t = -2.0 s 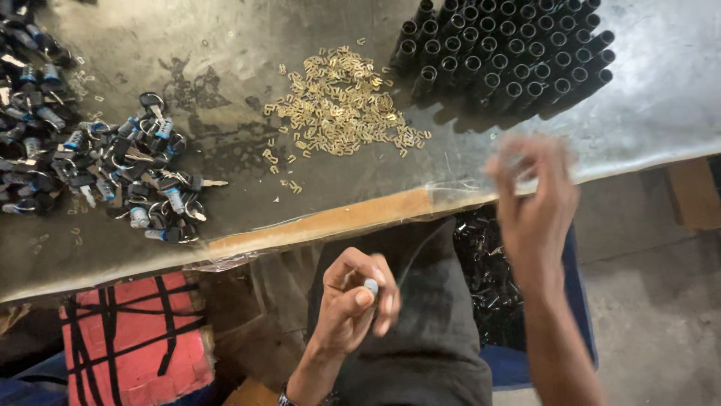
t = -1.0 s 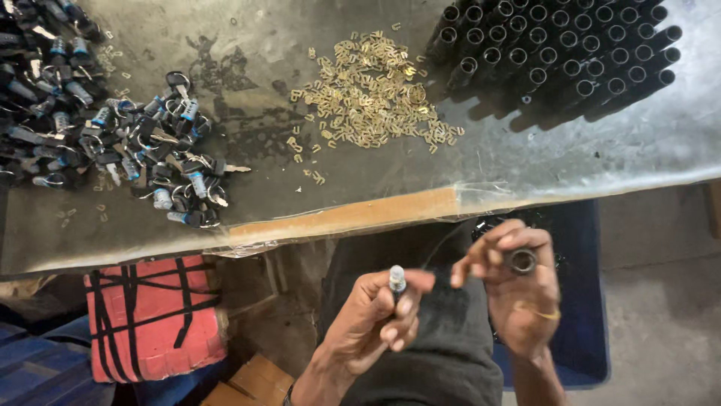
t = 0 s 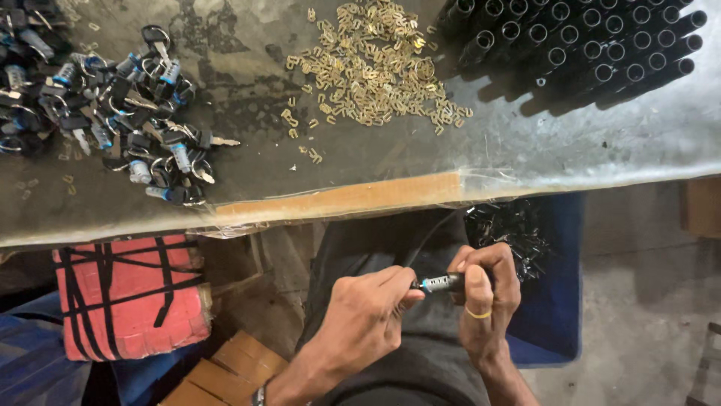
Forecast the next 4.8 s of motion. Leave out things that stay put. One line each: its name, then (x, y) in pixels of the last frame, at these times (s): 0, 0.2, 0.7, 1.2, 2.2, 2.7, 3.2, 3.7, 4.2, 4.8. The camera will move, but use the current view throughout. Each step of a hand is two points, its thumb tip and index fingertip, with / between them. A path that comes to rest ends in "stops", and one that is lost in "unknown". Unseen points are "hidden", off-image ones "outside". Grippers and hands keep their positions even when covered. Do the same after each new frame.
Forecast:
grey and blue lock cylinder with keys: (180, 156) (180, 156) (180, 156) hidden hidden (374, 253) (412, 260) (414, 268) (421, 259) (427, 262)
left hand: (417, 295)/(403, 296) (422, 297)/(408, 295) (458, 312)/(443, 292) (224, 147)/(219, 124) (233, 129)/(239, 126) (345, 252)/(349, 234) (338, 220)/(335, 193) (379, 256)/(384, 242) (392, 255)/(390, 250) (401, 264)/(399, 246)
right hand: (474, 267)/(471, 269) (474, 271)/(476, 274) (476, 287)/(465, 278) (499, 246)/(497, 237) (367, 249)/(346, 254) (382, 259)/(363, 264) (411, 269)/(405, 243) (407, 280)/(407, 262) (431, 265)/(405, 260) (436, 265)/(422, 269)

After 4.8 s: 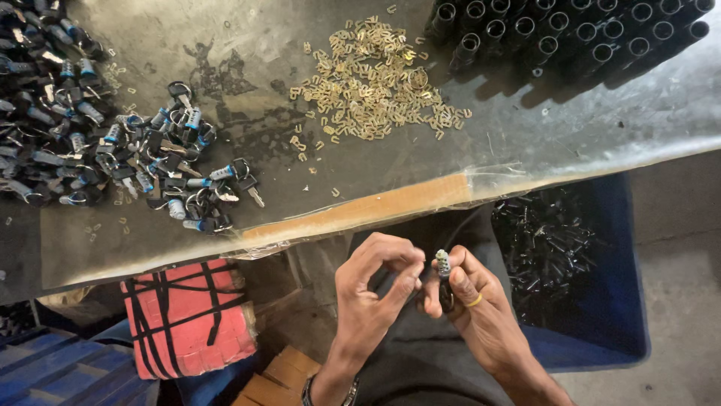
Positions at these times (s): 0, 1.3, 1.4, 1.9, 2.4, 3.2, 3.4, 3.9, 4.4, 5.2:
grey and blue lock cylinder with keys: (443, 265) (429, 299) (407, 293) (405, 275) (415, 276) (453, 287) (461, 293) hidden hidden hidden
black tubular lock housing: (540, 58) (540, 58) (540, 58) (554, 71) (517, 260) (481, 290) (485, 291) (487, 293) hidden hidden
grey and blue lock cylinder with keys: (224, 173) (224, 173) (224, 173) (224, 173) (224, 173) (224, 173) (224, 173) (224, 173) (232, 170) (449, 262)
left hand: (420, 269)/(415, 252) (428, 308)/(428, 285) (400, 301)/(409, 281) (408, 278)/(409, 271) (396, 274)/(429, 257) (434, 292)/(429, 316) (447, 300)/(424, 307) (478, 312)/(472, 301) (241, 171)/(231, 155) (352, 231)/(343, 223)
right hand: (457, 267)/(444, 272) (450, 304)/(443, 295) (503, 218)/(497, 215) (535, 78)/(561, 61) (543, 271)/(524, 246) (509, 277)/(500, 274) (504, 275)/(499, 279) (504, 272)/(504, 276) (517, 257)/(524, 236) (447, 270)/(426, 269)

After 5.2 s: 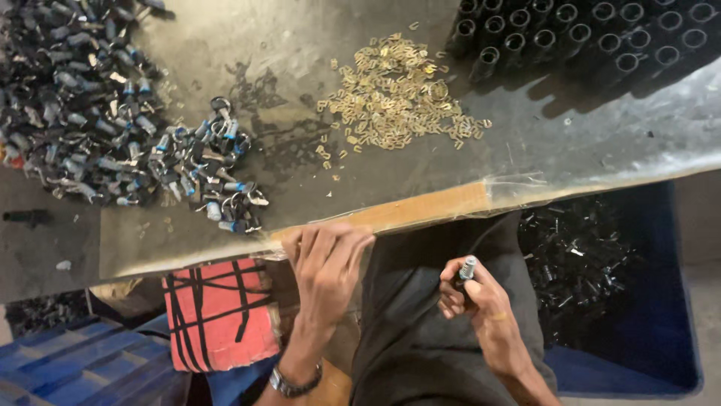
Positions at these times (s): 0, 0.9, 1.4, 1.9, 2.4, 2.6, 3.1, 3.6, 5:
grey and blue lock cylinder with keys: (467, 270) (459, 277) (456, 274) (460, 291) (434, 285) (426, 283) (426, 250) (432, 279) hidden
black tubular lock housing: (615, 73) (615, 73) (615, 73) (615, 73) (615, 73) (625, 72) (536, 243) (499, 275) hidden
left hand: (373, 236)/(364, 228) (432, 277)/(430, 268) (440, 278)/(434, 269) (446, 293)/(441, 257) (427, 286)/(432, 281) (424, 282)/(426, 281) (413, 255)/(439, 233) (414, 282)/(433, 312) (309, 198)/(305, 175)
right hand: (467, 278)/(446, 277) (473, 283)/(455, 284) (474, 279)/(461, 282) (468, 296)/(466, 295) (609, 87)/(659, 75) (594, 82)/(636, 65) (568, 242)/(542, 222) (525, 253)/(515, 257) (593, 250)/(605, 235)

